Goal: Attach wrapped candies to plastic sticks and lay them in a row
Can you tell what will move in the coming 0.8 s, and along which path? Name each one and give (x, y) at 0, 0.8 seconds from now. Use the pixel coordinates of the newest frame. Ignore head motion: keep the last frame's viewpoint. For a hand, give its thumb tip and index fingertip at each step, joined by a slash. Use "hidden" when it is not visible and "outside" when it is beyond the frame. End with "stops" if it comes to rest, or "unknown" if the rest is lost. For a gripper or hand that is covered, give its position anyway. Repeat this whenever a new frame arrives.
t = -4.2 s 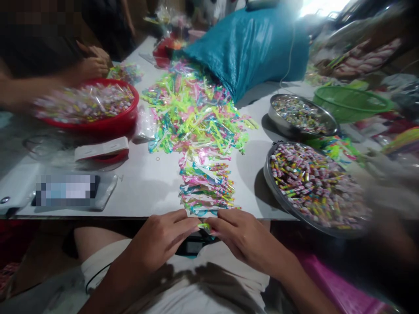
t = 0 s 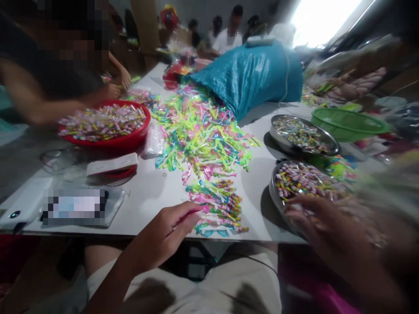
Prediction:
pink plastic stick: (198, 210) (205, 242)
wrapped candy: (298, 210) (224, 247)
left hand: (199, 218)/(202, 222) (208, 248)/(215, 248)
right hand: (288, 214)/(285, 207) (227, 255)/(213, 240)

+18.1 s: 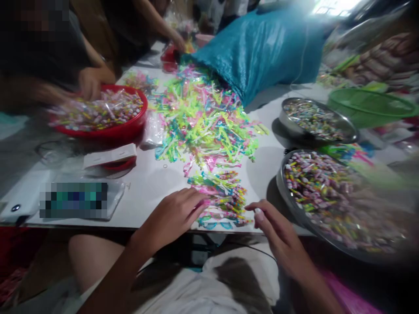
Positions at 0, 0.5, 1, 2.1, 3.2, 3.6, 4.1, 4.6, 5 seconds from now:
pink plastic stick with candy: (206, 202) (232, 174) hidden hidden hidden hidden hidden hidden hidden
wrapped candy: (256, 212) (260, 217) (263, 221) (195, 216) (240, 191) hidden hidden hidden hidden
pink plastic stick: hidden hidden (196, 159) (165, 194) (218, 189) hidden hidden hidden hidden
pink plastic stick: hidden hidden hidden hidden (192, 167) (192, 163) (169, 161) (174, 180) (176, 192)
wrapped candy: hidden hidden hidden hidden hidden hidden hidden (272, 209) (210, 218)
left hand: (205, 206)/(209, 203) (229, 183)/(230, 180) (192, 162)/(188, 164) (163, 189)/(166, 185) (185, 167)/(185, 166) (188, 167)/(184, 167) (175, 162)/(170, 156) (177, 178)/(178, 174) (184, 190)/(185, 181)

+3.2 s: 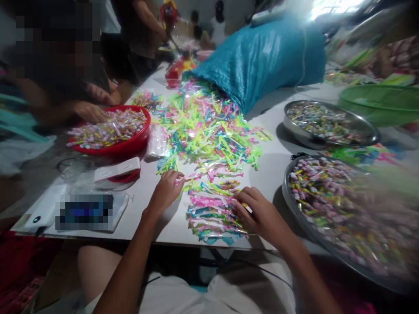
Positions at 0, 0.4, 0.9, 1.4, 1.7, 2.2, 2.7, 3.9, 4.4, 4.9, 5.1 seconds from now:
pink plastic stick: (190, 178) (191, 174) (164, 175) (165, 195) (165, 207) (169, 209) (200, 204) hidden hidden hidden hidden
wrapped candy: hidden hidden hidden (269, 225) (201, 234) (201, 237) (230, 224) hidden hidden hidden hidden
green plastic stick: hidden hidden hidden hidden hidden hidden hidden (185, 200) (204, 216) (220, 233) (220, 235)
wrapped candy: hidden hidden hidden hidden hidden hidden hidden hidden (292, 222) (236, 237) (239, 240)
left hand: (183, 179)/(184, 178) (187, 178)/(183, 178) (168, 176)/(166, 169) (166, 193)/(169, 188) (170, 206)/(172, 197) (176, 208)/(176, 203) (159, 194)/(174, 187) (185, 212)/(184, 207) (201, 229)/(205, 216) (212, 248)/(229, 226) (210, 245)/(225, 231)
right hand: (234, 203)/(230, 202) (329, 213)/(321, 209) unknown

